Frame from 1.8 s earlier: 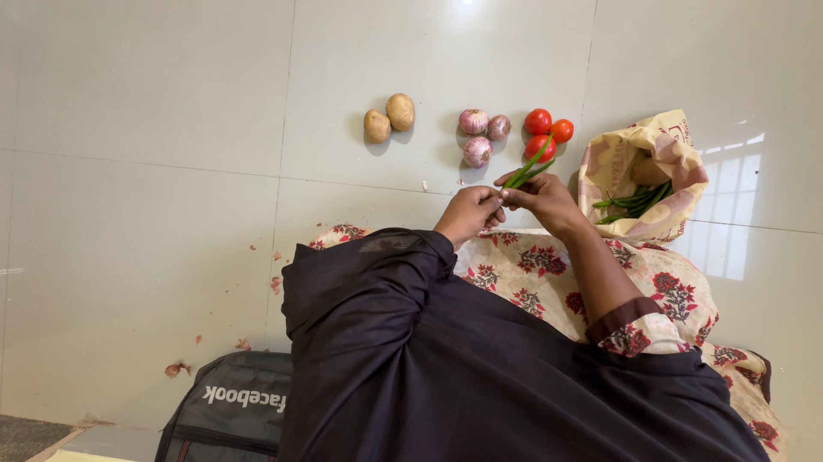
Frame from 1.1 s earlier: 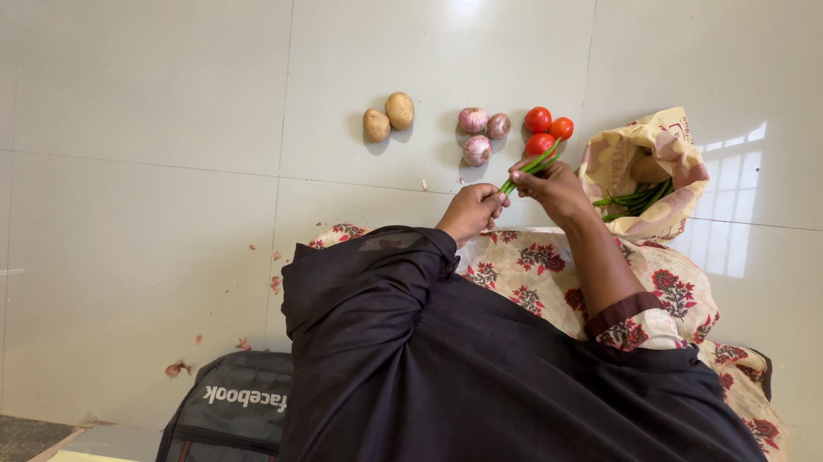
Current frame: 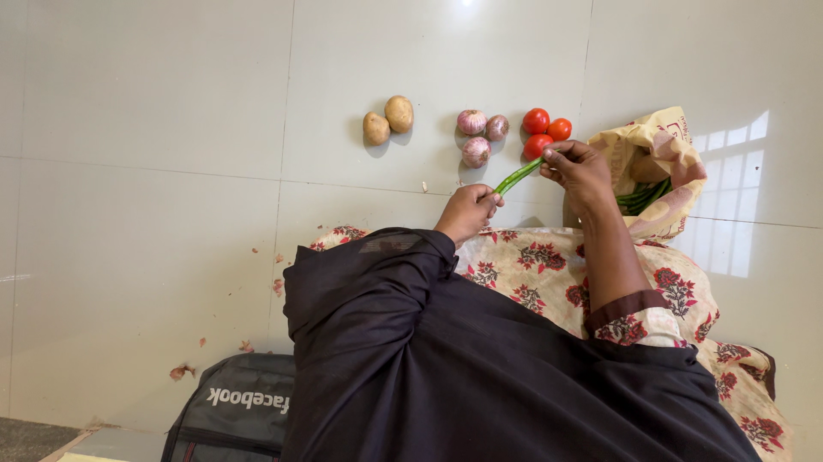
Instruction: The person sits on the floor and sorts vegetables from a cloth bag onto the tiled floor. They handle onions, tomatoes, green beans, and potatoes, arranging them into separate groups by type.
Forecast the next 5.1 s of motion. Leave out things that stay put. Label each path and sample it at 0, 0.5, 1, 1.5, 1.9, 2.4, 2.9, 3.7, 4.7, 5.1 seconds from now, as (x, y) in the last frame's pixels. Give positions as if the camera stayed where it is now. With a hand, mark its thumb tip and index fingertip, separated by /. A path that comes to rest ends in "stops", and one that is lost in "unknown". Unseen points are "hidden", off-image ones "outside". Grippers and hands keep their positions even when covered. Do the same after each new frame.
pair of thin green chillies: (526, 171) (519, 162) (513, 161) (505, 161) (504, 160) (514, 166) (516, 171) stops
right hand: (549, 151)/(547, 150) (567, 140)/(564, 142) (502, 180)/(494, 179) (495, 186)/(486, 183) (486, 184)/(486, 190) (502, 173)/(506, 180) (520, 159)/(521, 163) (540, 146)/(536, 149) (500, 189)/(499, 185) (515, 172)/(514, 168)

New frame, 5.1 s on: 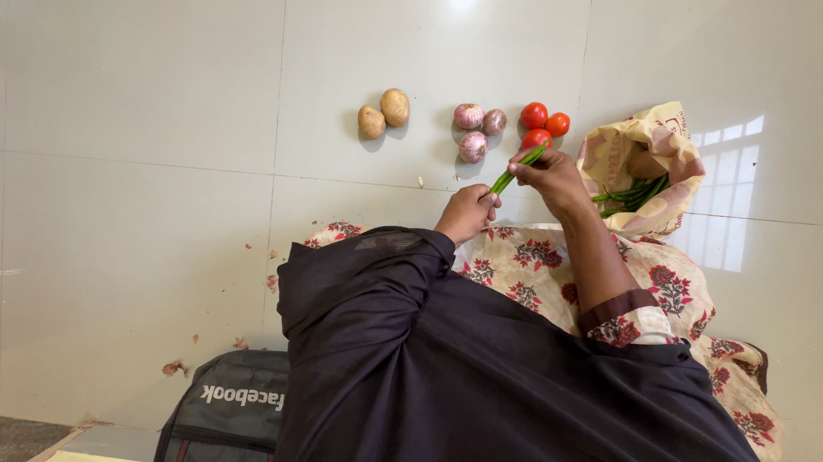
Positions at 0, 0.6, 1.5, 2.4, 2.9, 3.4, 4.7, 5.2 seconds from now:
pair of thin green chillies: (517, 168) (518, 168) (326, 95) (319, 158) (311, 167) (319, 176) stops
pair of long green chillies: hidden hidden hidden hidden (613, 145) (552, 159) (480, 155) (490, 157)
left hand: (494, 196)/(496, 208) (490, 196)/(492, 207) (333, 125)/(346, 132) (334, 167)/(332, 177) (336, 170)/(324, 184) (430, 137)/(429, 135) (469, 180)/(476, 177) (482, 191)/(483, 180)
right hand: (514, 167)/(513, 163) (531, 152)/(534, 150) (610, 193)/(613, 177) (594, 179)/(606, 169) (640, 135)/(634, 136) (586, 144)/(580, 141) (491, 220)/(480, 215) (491, 189)/(485, 181)

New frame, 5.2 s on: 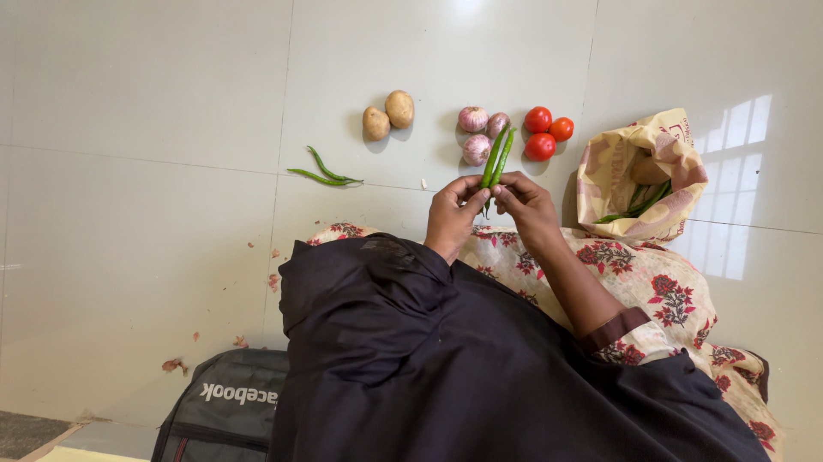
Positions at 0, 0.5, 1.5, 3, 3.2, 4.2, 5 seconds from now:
pair of long green chillies: (496, 158) (501, 167) (527, 158) (537, 167) (537, 167) stops
left hand: (487, 192)/(489, 181) (487, 185)/(486, 176) (500, 203)/(501, 211) (504, 211)/(503, 227) (506, 212)/(505, 229) (506, 208)/(502, 225) (501, 203)/(508, 210)
right hand: (496, 190)/(490, 182) (495, 196)/(498, 187) (506, 183)/(502, 181) (526, 170)/(524, 169) (536, 163)/(535, 158) (546, 154)/(548, 151) (550, 148)/(555, 144)

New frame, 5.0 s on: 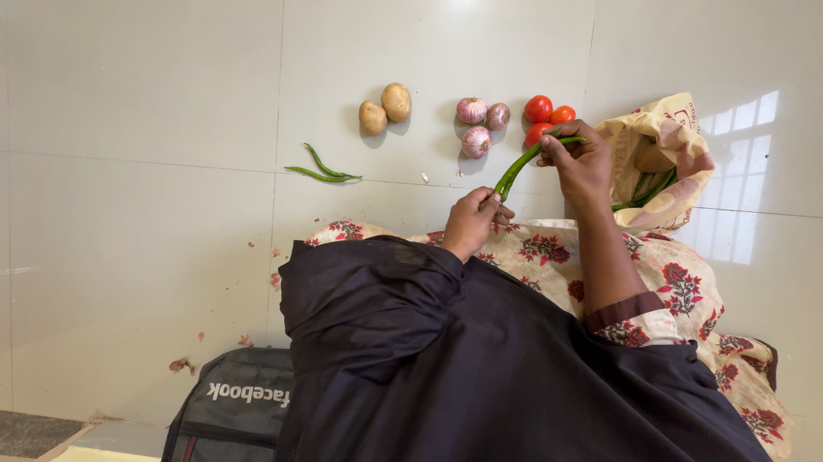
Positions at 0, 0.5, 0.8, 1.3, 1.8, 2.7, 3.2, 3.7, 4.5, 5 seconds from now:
right hand: (546, 138)/(550, 134) (537, 141)/(544, 138) (541, 139)/(549, 128) (495, 189)/(491, 185) (514, 165)/(511, 163) (544, 139)/(547, 137) (559, 130)/(558, 129) (569, 127)/(571, 126) (499, 179)/(490, 176) (505, 174)/(503, 166)

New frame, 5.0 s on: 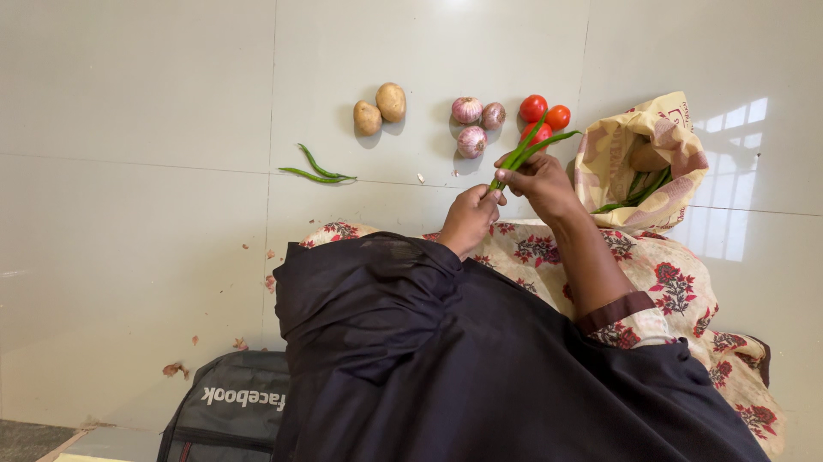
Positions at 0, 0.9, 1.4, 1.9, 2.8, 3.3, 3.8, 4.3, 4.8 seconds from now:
pair of long green chillies: (523, 151) (527, 156) (526, 160) (520, 164) (301, 129) (299, 173) (304, 168) (301, 176) (302, 178)
left hand: (498, 193)/(502, 207) (502, 197)/(504, 211) (500, 198)/(502, 211) (493, 197)/(494, 210) (329, 154)/(343, 154) (314, 177)/(323, 178) (315, 180)/(318, 182) (322, 175)/(319, 179) (329, 175)/(322, 179)
right hand: (500, 174)/(498, 166) (531, 144)/(532, 138) (553, 132)/(553, 131) (559, 130)/(560, 130) (549, 130)/(542, 135) (535, 136)/(533, 141) (537, 135)/(534, 140) (573, 151)/(576, 150) (611, 151)/(641, 144)

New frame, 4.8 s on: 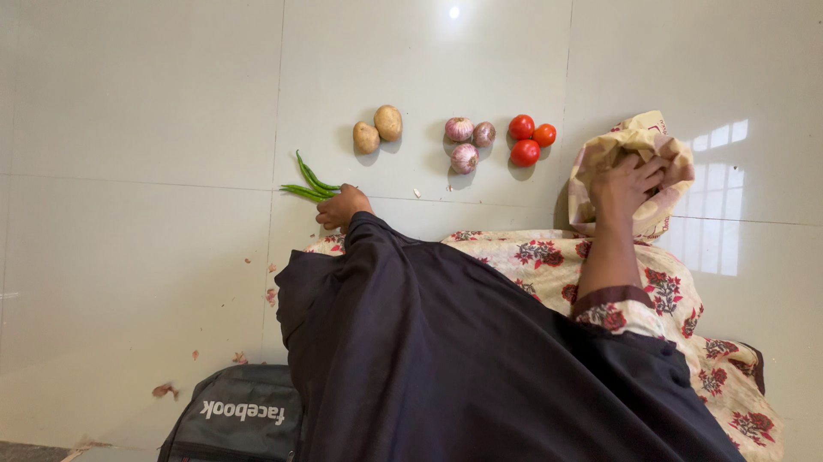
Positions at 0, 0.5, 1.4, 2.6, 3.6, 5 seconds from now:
brown potato: hidden hidden (590, 175) (473, 186) stops
left hand: (334, 189)/(327, 193) (345, 171)/(327, 170) (490, 202)/(488, 200) (459, 184)/(469, 191) (460, 185)/(472, 183) (469, 197)/(466, 169)
right hand: (605, 164)/(633, 157) (605, 173)/(636, 157) (574, 177)/(611, 158) (476, 204)/(478, 170) (487, 189)/(477, 172) (485, 191)/(477, 171)

